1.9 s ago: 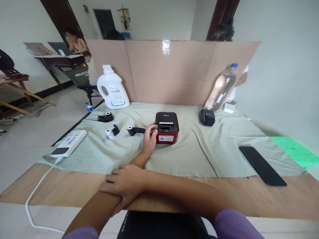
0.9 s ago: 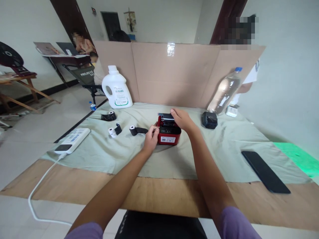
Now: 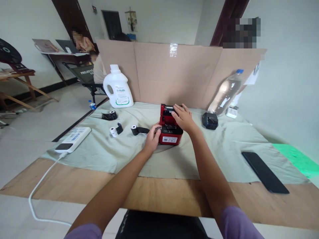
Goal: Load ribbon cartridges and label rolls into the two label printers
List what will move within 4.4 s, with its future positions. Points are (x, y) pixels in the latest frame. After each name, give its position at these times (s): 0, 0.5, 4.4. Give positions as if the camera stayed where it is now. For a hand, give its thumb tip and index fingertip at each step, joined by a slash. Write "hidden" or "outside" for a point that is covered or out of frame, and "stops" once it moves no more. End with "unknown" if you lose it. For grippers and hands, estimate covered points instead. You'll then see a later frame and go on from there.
red and black label printer: (170, 129) (170, 129) (169, 122)
black ribbon roll: (106, 116) (106, 116) (114, 113)
black ribbon roll: (113, 115) (113, 115) (125, 115)
right hand: (173, 112)/(172, 106) (172, 112)/(171, 108) (116, 111)/(116, 111)

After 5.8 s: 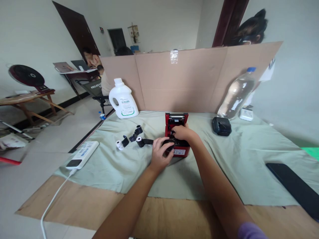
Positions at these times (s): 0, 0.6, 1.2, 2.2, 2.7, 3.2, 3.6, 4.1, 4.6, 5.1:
left hand: (172, 149)/(173, 144) (177, 151)/(181, 149) (181, 155)/(186, 155) (181, 156)/(187, 155) (173, 148)/(171, 138) (168, 143)/(168, 135) stops
right hand: (174, 135)/(173, 137) (184, 112)/(184, 111) (187, 132)/(185, 123) (187, 134)/(185, 124) stops

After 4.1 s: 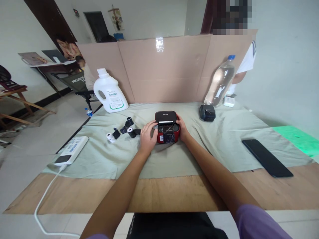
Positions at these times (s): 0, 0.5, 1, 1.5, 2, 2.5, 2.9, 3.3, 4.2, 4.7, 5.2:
red and black label printer: (167, 127) (167, 126) (167, 127) (168, 127) (168, 127) (167, 127) (167, 127) (168, 127) (161, 115) (111, 108) (116, 113)
left hand: (156, 128)/(158, 124) (156, 129)/(158, 125) (156, 129)/(158, 125) (156, 129)/(159, 125) (157, 131)/(159, 124) (160, 136)/(167, 132) (164, 136)/(169, 125) (166, 136)/(169, 124) (155, 125)/(151, 104) (109, 114)/(107, 103) (109, 118)/(105, 109)
right hand: (176, 121)/(173, 113) (176, 122)/(173, 113) (176, 122)/(174, 113) (176, 122)/(174, 114) (176, 122)/(174, 114) (176, 122)/(174, 114) (176, 122)/(174, 114) (176, 122)/(174, 114) (164, 128)/(166, 108) (113, 114)/(114, 100) (128, 117)/(128, 108)

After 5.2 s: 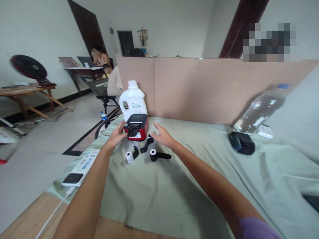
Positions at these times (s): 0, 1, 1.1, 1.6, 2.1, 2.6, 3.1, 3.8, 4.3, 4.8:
small black label printer: (242, 143) (242, 141) (243, 141) (228, 140) (206, 163) stops
right hand: (150, 135)/(151, 124) (236, 145)/(257, 139) (236, 146)/(259, 139) (222, 148)/(240, 135) (198, 170)/(218, 153) (216, 163)/(218, 152) (220, 161)/(218, 154) stops

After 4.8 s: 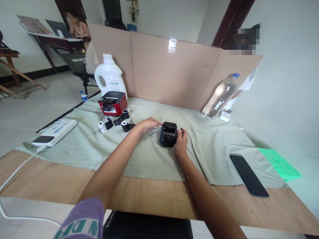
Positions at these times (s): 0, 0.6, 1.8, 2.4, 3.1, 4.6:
black roll with white core: (118, 121) (118, 121) (105, 113) (111, 118) (115, 122) (112, 134)
left hand: (160, 127)/(164, 125) (167, 126)/(169, 126) (113, 113)/(104, 109) (116, 119)/(109, 115) (119, 123)/(114, 118) (110, 134)/(119, 130)

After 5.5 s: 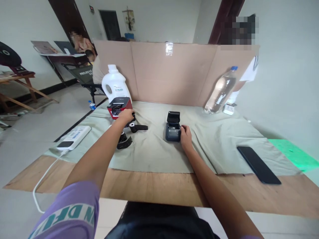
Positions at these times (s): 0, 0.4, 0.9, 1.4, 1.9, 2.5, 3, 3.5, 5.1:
small black label printer: (173, 129) (174, 130) (174, 131) (173, 130) (174, 130) (174, 130) (173, 130) (173, 130) (193, 115)
black ribbon roll: (132, 116) (156, 117) (173, 125) (173, 128) (174, 129) (174, 129) hidden hidden hidden
left hand: (133, 117)/(135, 113) (155, 113)/(153, 106) (170, 130)/(164, 120) (170, 137)/(171, 131) (171, 136)/(170, 128) (173, 138)/(172, 130) (169, 134)/(168, 127) (170, 134)/(169, 126) (168, 139)/(170, 133)
right hand: (182, 127)/(181, 126) (179, 119)/(176, 117) (175, 123)/(169, 121) (176, 125)/(172, 123) (177, 118)/(177, 112) (179, 123)/(177, 120) (179, 123)/(178, 119) (176, 124)/(176, 120) (188, 122)/(197, 116)

